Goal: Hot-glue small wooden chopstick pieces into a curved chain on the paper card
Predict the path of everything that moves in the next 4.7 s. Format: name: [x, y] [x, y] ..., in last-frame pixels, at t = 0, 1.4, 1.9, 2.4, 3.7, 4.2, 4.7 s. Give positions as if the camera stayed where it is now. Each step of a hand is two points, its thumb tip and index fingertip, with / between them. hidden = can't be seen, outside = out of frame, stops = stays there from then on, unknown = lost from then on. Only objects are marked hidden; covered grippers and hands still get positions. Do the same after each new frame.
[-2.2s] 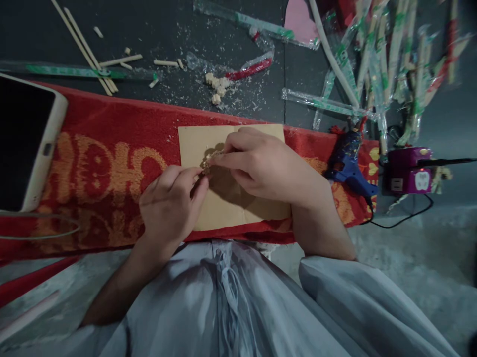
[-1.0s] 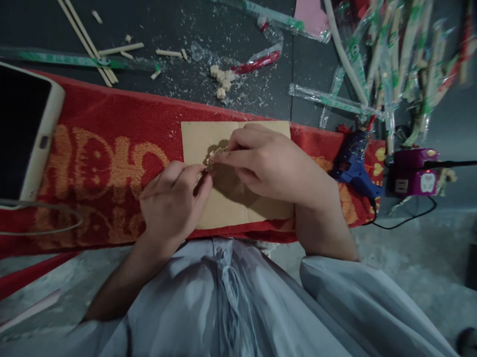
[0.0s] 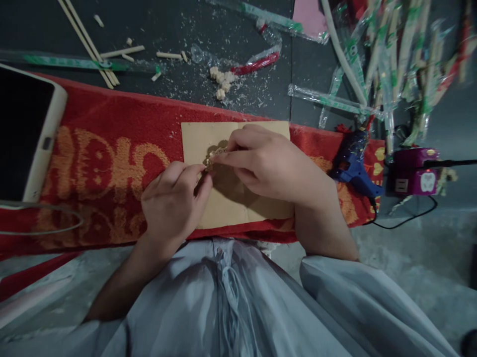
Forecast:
blue hot glue gun: [351, 165] [351, 165] [351, 165] [351, 165] [439, 154] outside [459, 162]
curved chain of wooden pieces: [218, 153] [218, 153] [218, 155] [258, 167] [272, 190] stops
small wooden chopstick cluster: [206, 169] [206, 168] [204, 170] [211, 184] [244, 214] [304, 238] hidden
red tassel: [344, 128] [344, 128] [344, 128] [344, 128] [392, 130] [428, 137] [394, 156]
left hand: [204, 172]/[205, 172] [202, 173]/[205, 173] [201, 174]/[205, 172] [208, 188]/[212, 183] [253, 201]/[244, 226] [326, 261]/[293, 235] [355, 173]/[350, 172]
right hand: [233, 157]/[215, 165] [233, 156]/[213, 164] [230, 156]/[215, 165] [291, 172]/[272, 174] [415, 169]/[405, 158] outside/[442, 166] [436, 168]/[407, 172]

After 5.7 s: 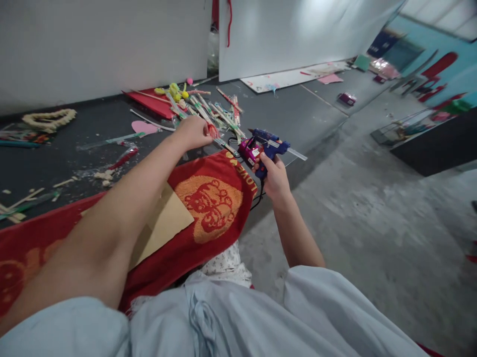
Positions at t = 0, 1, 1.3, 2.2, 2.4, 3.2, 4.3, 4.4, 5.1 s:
blue hot glue gun: [270, 145] [193, 204] [171, 224] [160, 228] [158, 228] [160, 229] [172, 226] [182, 219] [199, 180]
small wooden chopstick cluster: hidden [132, 204] [117, 226] [105, 236] [103, 237] [99, 235] [94, 237] [95, 236] [117, 235]
red tassel: [212, 130] [195, 146] stops
left hand: [208, 140]/[206, 140] [133, 207]/[133, 207] [117, 230]/[117, 227] [107, 240]/[108, 236] [102, 241]/[106, 235] [93, 239]/[105, 232] [92, 241]/[98, 235] [94, 240]/[98, 235] [119, 237]/[119, 237]
right hand: [257, 151]/[263, 154] [191, 219]/[200, 231] [169, 243]/[181, 251] [156, 246]/[176, 253] [155, 245]/[175, 252] [157, 248]/[166, 249] [168, 247]/[176, 244] [176, 239]/[183, 236] [201, 182]/[193, 178]

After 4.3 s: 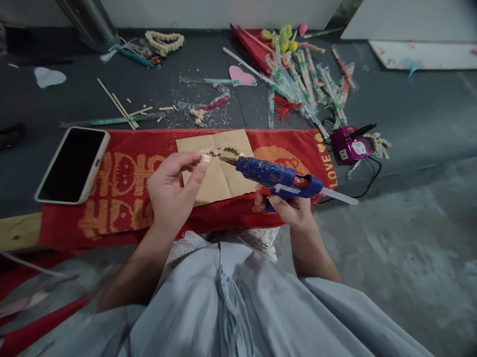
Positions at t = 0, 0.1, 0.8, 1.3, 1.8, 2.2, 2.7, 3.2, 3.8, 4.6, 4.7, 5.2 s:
blue hot glue gun: [277, 179] [288, 177] [286, 146] [284, 141] stops
curved chain of wooden pieces: [219, 151] [219, 151] [219, 151] [205, 154] [203, 158] [202, 159] [201, 161] stops
small wooden chopstick cluster: [205, 159] [205, 158] [197, 168] stops
left hand: [206, 161]/[205, 158] [205, 161]/[205, 158] [199, 170]/[198, 170] [199, 169]/[201, 168] [197, 172]/[197, 165] [199, 168]/[195, 165] [200, 166]/[196, 166] stops
right hand: [265, 197]/[255, 198] [271, 194]/[263, 195] [284, 150]/[276, 142] [197, 145]/[205, 155] [205, 151]/[200, 160] [198, 151]/[195, 162] [200, 152]/[198, 165] stops

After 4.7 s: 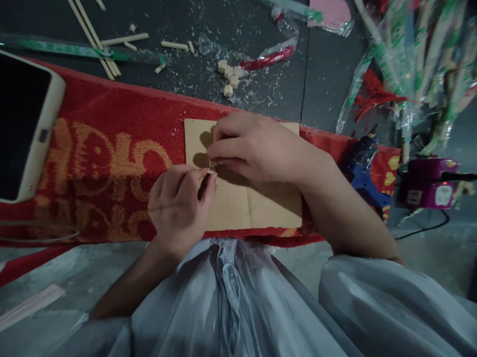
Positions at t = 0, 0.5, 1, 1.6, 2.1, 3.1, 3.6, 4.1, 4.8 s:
curved chain of wooden pieces: [215, 162] [214, 162] [214, 163] [214, 164] [233, 153] [232, 153] [232, 154] [234, 150] [246, 155]
left hand: [211, 174]/[211, 175] [211, 173]/[210, 176] [209, 177]/[211, 172] [211, 177]/[212, 171] [211, 177]/[211, 172] [211, 176]/[214, 175] [210, 174]/[213, 174] [211, 176]/[211, 173] [192, 170]/[199, 160]
right hand: [220, 154]/[207, 162] [219, 154]/[210, 160] [213, 160]/[211, 169] [214, 161]/[210, 169] [221, 159]/[218, 161] [216, 156]/[219, 160] [213, 159]/[221, 162] [216, 151]/[218, 153] [290, 160]/[281, 169]

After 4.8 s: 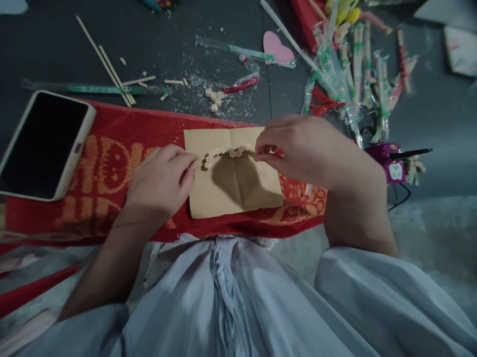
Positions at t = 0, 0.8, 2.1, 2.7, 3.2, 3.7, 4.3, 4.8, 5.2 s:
curved chain of wooden pieces: [233, 152] [222, 148] [234, 138] [235, 139] [219, 147] [218, 150] [225, 142] [222, 147] [235, 151]
small wooden chopstick cluster: [205, 164] [210, 160] [215, 149] [216, 150] [209, 160] [211, 161] [215, 155] [207, 163] [205, 163]
left hand: [192, 166]/[197, 162] [185, 170]/[194, 158] [237, 164]/[221, 166] unknown
right hand: [265, 151]/[261, 159] [220, 148]/[214, 150] [229, 141]/[219, 144] [229, 141]/[219, 145] [219, 149]/[213, 152] [222, 149]/[213, 152] [226, 145]/[217, 148] [224, 143]/[218, 143] [269, 159]/[264, 150]

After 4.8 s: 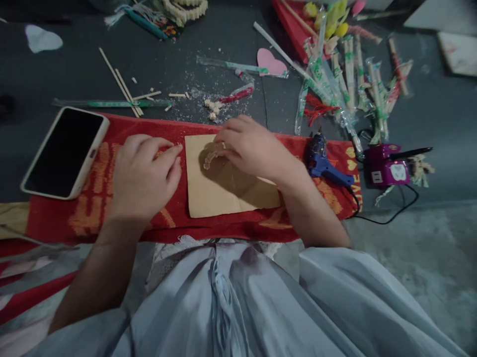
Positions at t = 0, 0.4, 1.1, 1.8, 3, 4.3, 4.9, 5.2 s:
curved chain of wooden pieces: [220, 151] [232, 154] stops
left hand: [178, 158]/[184, 153] [202, 170]/[201, 161] [201, 173]/[202, 167] [199, 175]/[205, 167] [196, 171]/[199, 169] [184, 175]/[200, 171] stops
right hand: [222, 147]/[216, 147] [265, 160]/[261, 153] [259, 160]/[255, 159] [257, 161]/[254, 158] [270, 158]/[260, 158] stops

